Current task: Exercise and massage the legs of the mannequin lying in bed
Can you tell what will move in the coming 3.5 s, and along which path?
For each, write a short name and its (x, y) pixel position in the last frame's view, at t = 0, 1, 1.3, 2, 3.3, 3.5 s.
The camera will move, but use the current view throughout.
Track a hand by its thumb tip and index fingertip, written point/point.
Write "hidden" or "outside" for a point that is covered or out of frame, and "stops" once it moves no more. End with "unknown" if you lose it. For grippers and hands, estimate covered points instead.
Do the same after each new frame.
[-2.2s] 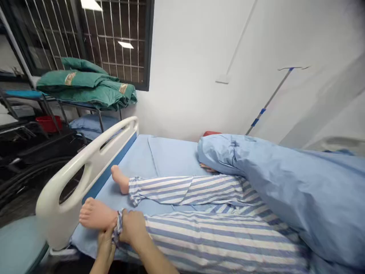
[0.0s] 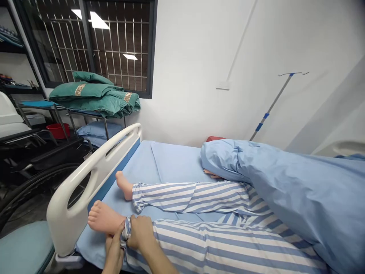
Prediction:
mannequin leg in striped pajamas: (205, 245) (262, 229) (283, 194) (228, 231) (195, 241) (200, 242)
left hand: (126, 226)/(119, 222) (178, 146)/(142, 140) unknown
right hand: (132, 243)/(133, 223) (174, 176)/(172, 160) (360, 100)/(304, 99) (141, 197)/(147, 182) (121, 237)/(128, 215) (122, 237)/(127, 212)

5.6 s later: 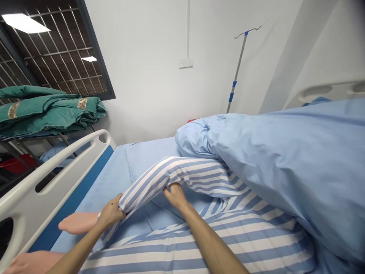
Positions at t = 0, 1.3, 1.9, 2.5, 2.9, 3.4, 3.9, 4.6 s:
mannequin leg in striped pajamas: (174, 170) (169, 191) (186, 163) (188, 156) (169, 184) (167, 184) (189, 152) (176, 166)
left hand: (122, 213)/(125, 199) (95, 203)/(106, 187) (134, 205)/(133, 196) (145, 204)/(142, 194) (102, 215)/(110, 196) (101, 214)/(110, 194) (148, 199)/(146, 191) (119, 203)/(121, 188)
right hand: (166, 186)/(165, 182) (168, 204)/(165, 197) (174, 182)/(174, 178) (181, 181)/(182, 170) (172, 198)/(171, 191) (172, 194)/(172, 188) (186, 178)/(186, 166) (182, 183)/(185, 175)

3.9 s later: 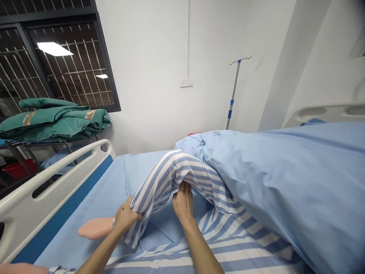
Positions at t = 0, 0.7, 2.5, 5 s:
mannequin leg in striped pajamas: (168, 263) (168, 263) (168, 263) (201, 260)
mannequin leg in striped pajamas: (177, 166) (167, 178) (154, 206) (153, 211)
left hand: (140, 214)/(139, 204) (110, 216)/(114, 200) (99, 225)/(104, 211) unknown
right hand: (180, 194)/(181, 180) (176, 198)/(179, 190) (169, 226)/(175, 226) outside

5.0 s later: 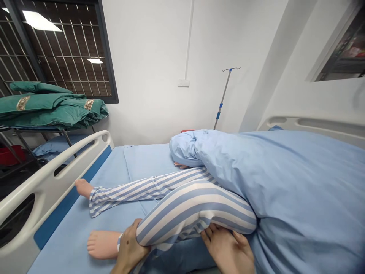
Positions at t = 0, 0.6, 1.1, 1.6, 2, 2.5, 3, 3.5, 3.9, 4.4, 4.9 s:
mannequin leg in striped pajamas: (191, 207) (188, 214) (172, 234) (176, 231) (189, 210) (200, 204) (190, 218) (177, 235) (185, 225) (204, 202) (204, 201)
right hand: (235, 227)/(219, 220) (221, 233)/(212, 226) (197, 253)/(198, 252) (209, 249)/(201, 245) (236, 228)/(220, 226) (245, 223)/(225, 218) (221, 233)/(205, 225) (198, 246)/(188, 238) (209, 241)/(199, 231) (243, 225)/(230, 215) (236, 223)/(228, 215)

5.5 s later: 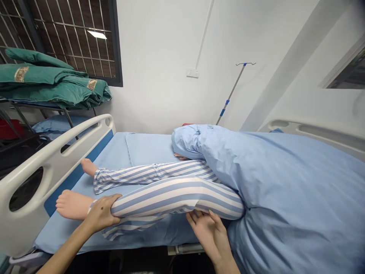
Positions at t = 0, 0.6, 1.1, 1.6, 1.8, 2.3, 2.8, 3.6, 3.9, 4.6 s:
mannequin leg in striped pajamas: (185, 195) (173, 205) (173, 207) (175, 208) (175, 205) (169, 215) (171, 213) stops
left hand: (114, 215)/(122, 197) (94, 211)/(105, 197) (94, 210)/(104, 198) (93, 207)/(102, 197) (91, 203)/(101, 193) (98, 217)/(105, 206) (98, 214)/(106, 204) (106, 217)/(113, 203) (109, 217)/(115, 204) (111, 219)/(114, 203)
right hand: (210, 209)/(203, 204) (185, 214)/(183, 213) (182, 215)/(181, 215) (179, 218)/(179, 217) (178, 219)/(178, 218) (173, 225)/(174, 225) (172, 231)/(173, 231) (94, 251)/(95, 233) (77, 215)/(79, 197) (101, 183)/(106, 176)

